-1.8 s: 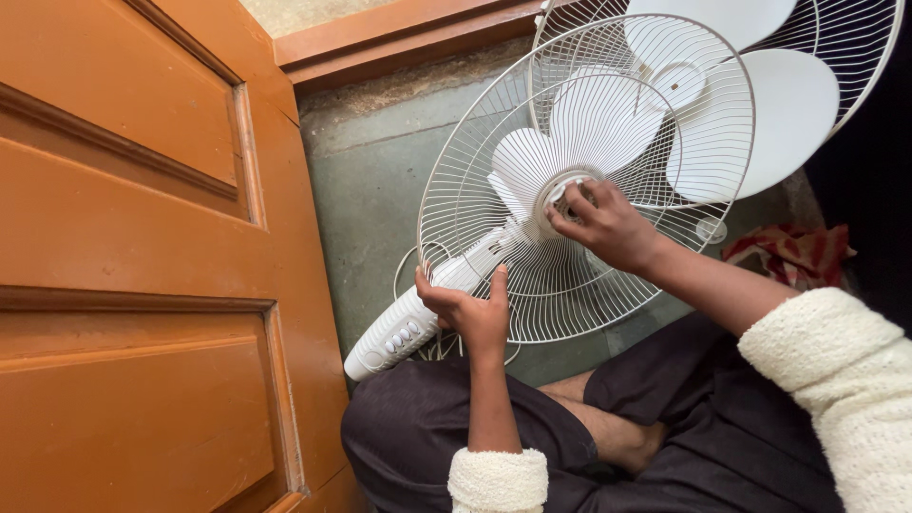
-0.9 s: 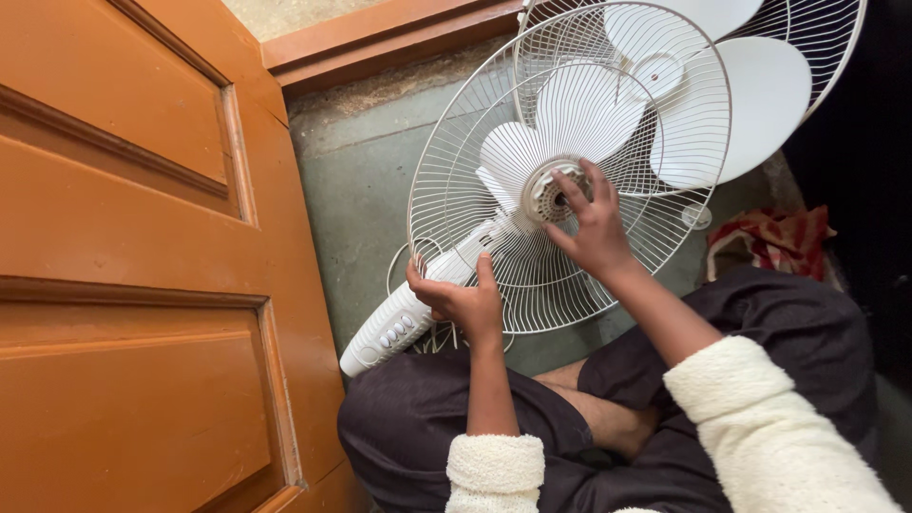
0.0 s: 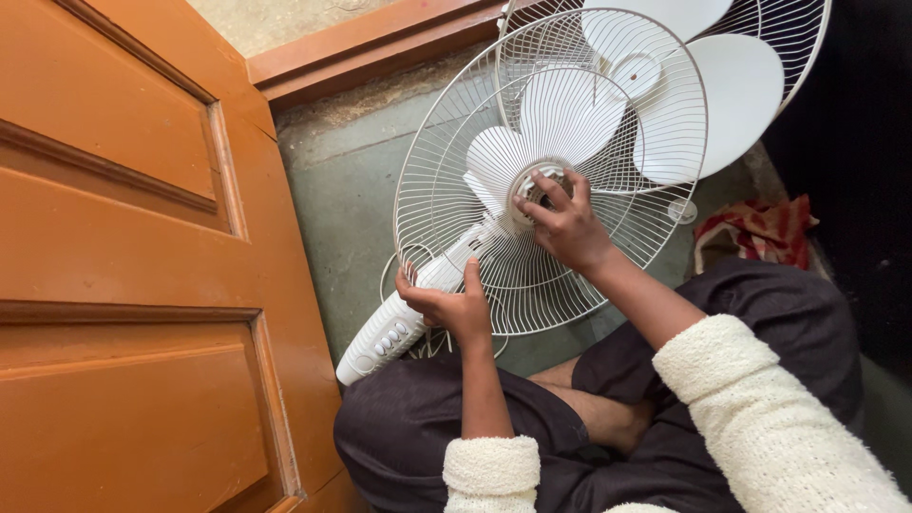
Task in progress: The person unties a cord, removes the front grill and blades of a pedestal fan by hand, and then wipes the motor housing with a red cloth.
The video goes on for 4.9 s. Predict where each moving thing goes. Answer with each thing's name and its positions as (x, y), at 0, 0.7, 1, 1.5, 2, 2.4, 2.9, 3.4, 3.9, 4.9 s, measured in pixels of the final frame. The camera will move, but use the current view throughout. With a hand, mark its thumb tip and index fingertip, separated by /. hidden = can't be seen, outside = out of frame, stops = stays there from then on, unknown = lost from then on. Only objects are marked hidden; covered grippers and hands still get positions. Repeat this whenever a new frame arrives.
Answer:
right hand: (538, 227)/(517, 204) (536, 231)/(526, 229) (542, 234)/(536, 233) (530, 232)/(520, 184) (549, 218)/(519, 197) (541, 228)/(524, 222) (526, 227)/(535, 172) (531, 227)/(530, 187) (538, 225)/(522, 196) (526, 224)/(532, 173)

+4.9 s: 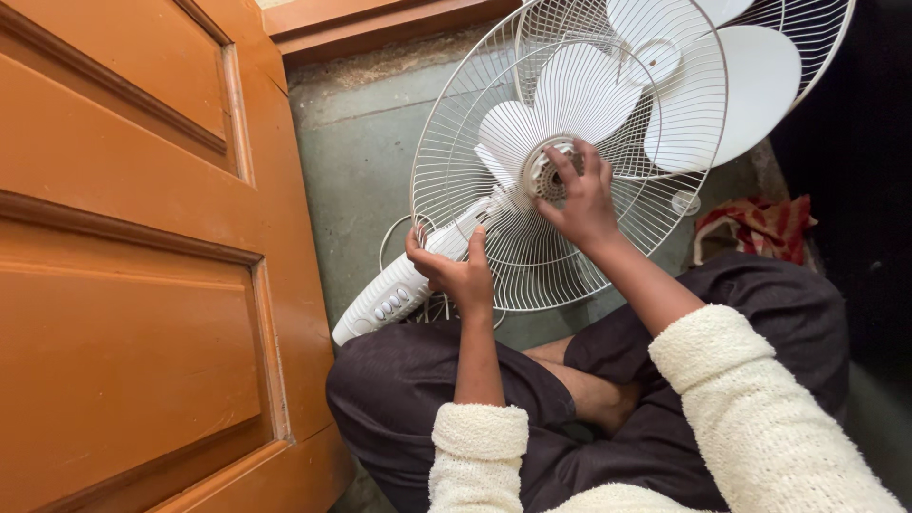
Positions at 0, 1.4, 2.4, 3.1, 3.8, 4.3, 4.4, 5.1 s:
white wire rear fan grill: (566, 154) (591, 181) (594, 176) (601, 181) (609, 183) (624, 191) (639, 179) (671, 115)
white plastic grill lock nut: (557, 171) (583, 202) (781, 194) hidden hidden hidden hidden hidden
left hand: (479, 230)/(412, 231) (487, 233)/(436, 225) (463, 250)/(445, 247) (469, 255)/(458, 252) (463, 264)/(457, 263) (459, 277)/(454, 274) (457, 272)/(448, 267) (445, 254)/(441, 213)
right hand: (535, 202)/(548, 150) (591, 246)/(562, 217) (782, 169)/(787, 162) (725, 181)/(739, 174) (745, 176)/(767, 182) (775, 173)/(800, 190) (785, 169)/(809, 187) (848, 137)/(850, 143)

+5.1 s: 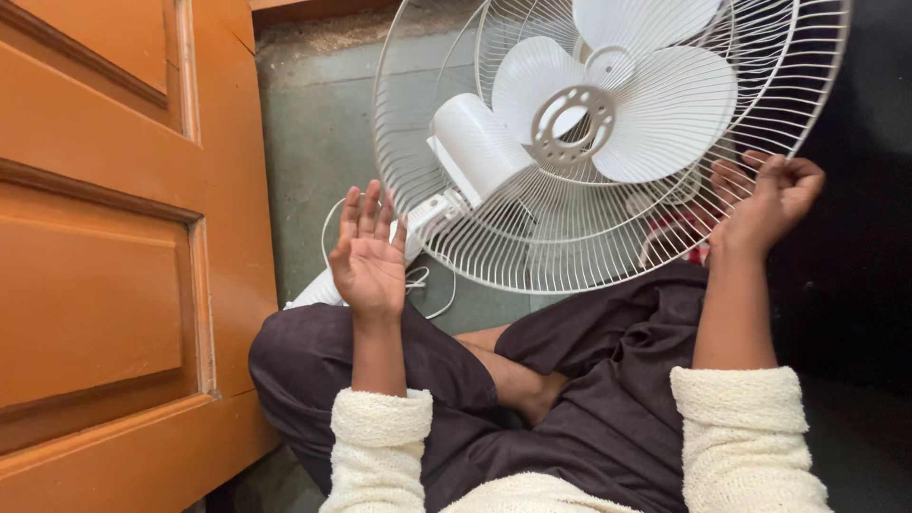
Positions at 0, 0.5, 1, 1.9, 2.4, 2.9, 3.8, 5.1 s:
white wire rear fan grill: (591, 117) (635, 63) (619, 53) (595, 64) stops
white fan body with motor housing: (437, 211) (440, 211) (441, 217) (442, 239) (436, 254) (441, 257) (437, 236) (443, 224)
left hand: (348, 236)/(357, 194) (441, 233)/(414, 213) (441, 245)/(422, 205) (435, 262)/(424, 235) (426, 279)/(428, 254) (416, 291)/(437, 262) (416, 257)/(417, 231) (534, 340)/(518, 343)
right hand: (776, 157)/(779, 163) (730, 155)/(743, 153) (676, 162)/(699, 149) (606, 210)/(630, 180) (528, 269)/(531, 203) (498, 233)/(499, 200) (642, 239)/(646, 206) (676, 284)/(675, 279)

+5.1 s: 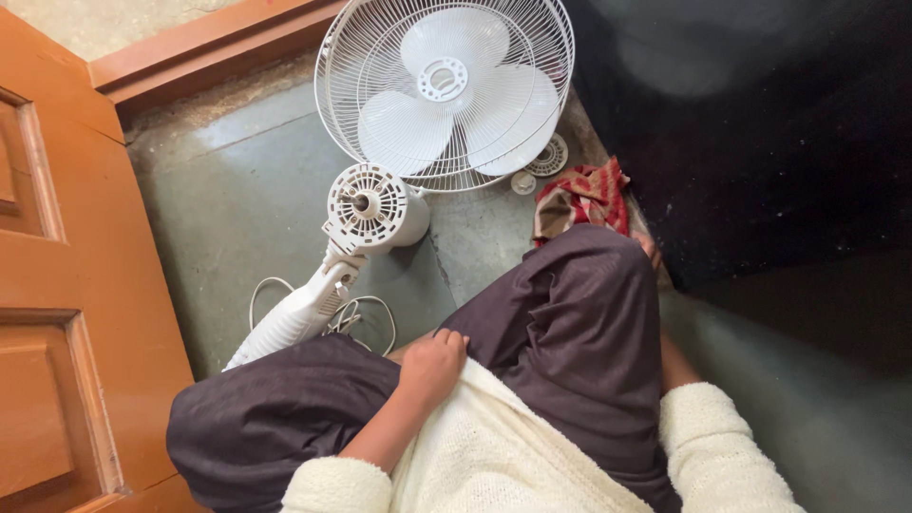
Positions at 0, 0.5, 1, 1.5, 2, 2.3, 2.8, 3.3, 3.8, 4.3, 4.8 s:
red patterned cloth: (584, 202) (592, 191) (443, 268) (393, 267) (413, 261) (403, 269) (405, 272) (445, 282) (422, 275) stops
left hand: (467, 341)/(454, 348) (446, 356)/(433, 354) (460, 296)/(441, 256) (363, 270)/(375, 251) (342, 276)/(341, 255) (344, 271)/(341, 255) (327, 270)/(324, 263) (470, 311)/(468, 294) (451, 295)/(443, 292) (385, 256)/(331, 222) (382, 265)/(335, 225)
right hand: (590, 251)/(588, 247) (638, 164)/(630, 159) (435, 252)/(435, 235) (427, 285)/(413, 254) (484, 212)/(471, 218) (454, 224)/(442, 228) (456, 247)/(447, 256) (458, 236)/(454, 250) (429, 266)/(417, 243) (438, 256)/(425, 236) (433, 259)/(420, 245)

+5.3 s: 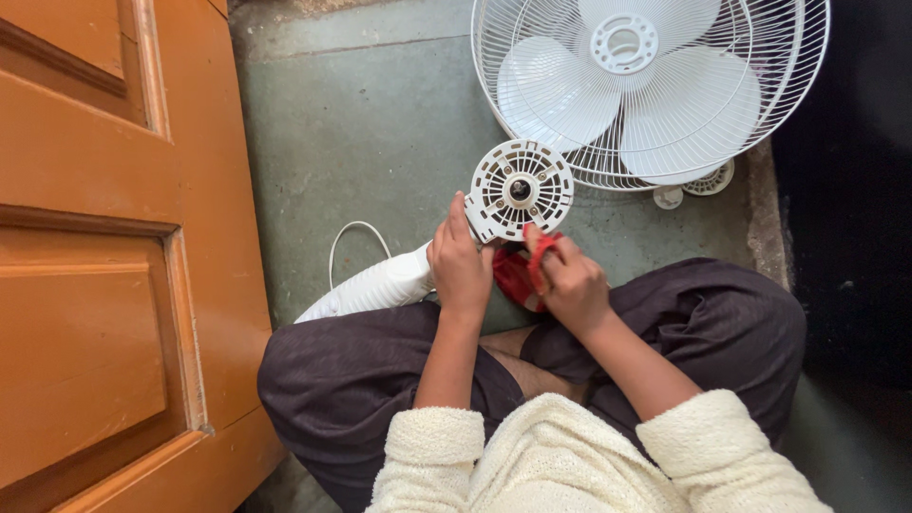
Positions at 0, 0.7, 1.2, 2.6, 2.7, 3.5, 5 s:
red patterned cloth: (524, 269) (523, 274) (510, 268) (498, 282) (496, 279) (488, 252) (500, 263)
left hand: (492, 243)/(456, 193) (487, 246)/(455, 197) (483, 242)/(454, 195) (493, 239)/(464, 205) (492, 238)/(464, 205) (483, 242)/(462, 207) (638, 491)/(664, 459)
right hand: (537, 258)/(537, 246) (534, 258)/(536, 234) (504, 266)/(504, 252) (501, 279)/(495, 254) (496, 276)/(489, 248) (488, 257)/(489, 233) (510, 250)/(501, 231)

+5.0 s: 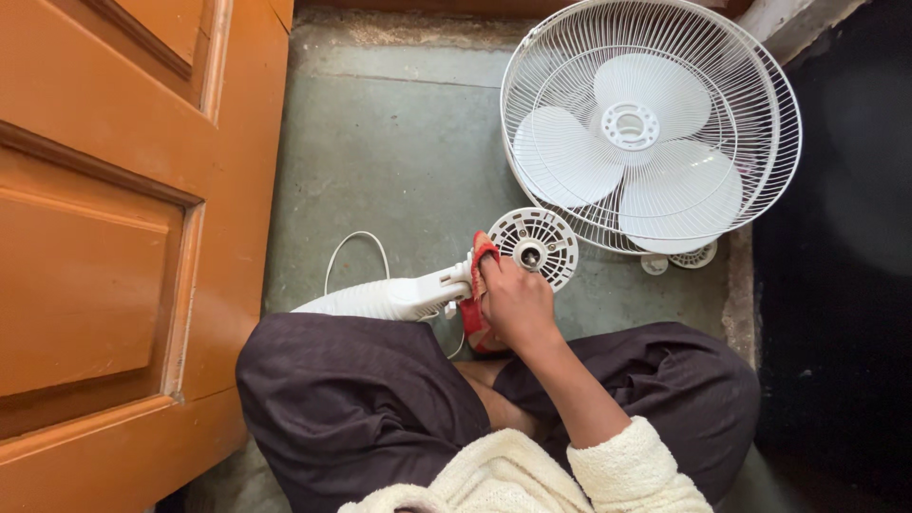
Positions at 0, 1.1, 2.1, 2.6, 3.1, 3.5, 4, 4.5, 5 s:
white fan body with motor housing: (465, 276) (465, 276) (456, 260) stops
left hand: outside/(578, 491) (537, 456)/(535, 450) (460, 248)/(456, 241) (460, 246)/(456, 240) (464, 248)/(459, 240) (466, 250)/(459, 241) (466, 249)/(459, 241) (467, 252)/(459, 247) (466, 254)/(458, 250)
right hand: (492, 282)/(486, 262) (493, 298)/(493, 283) (505, 291)/(504, 263) (506, 294)/(504, 271) (494, 303)/(494, 280) (491, 300)/(493, 284) (483, 313)/(483, 304) (479, 293)/(479, 272) (481, 275)/(484, 264)

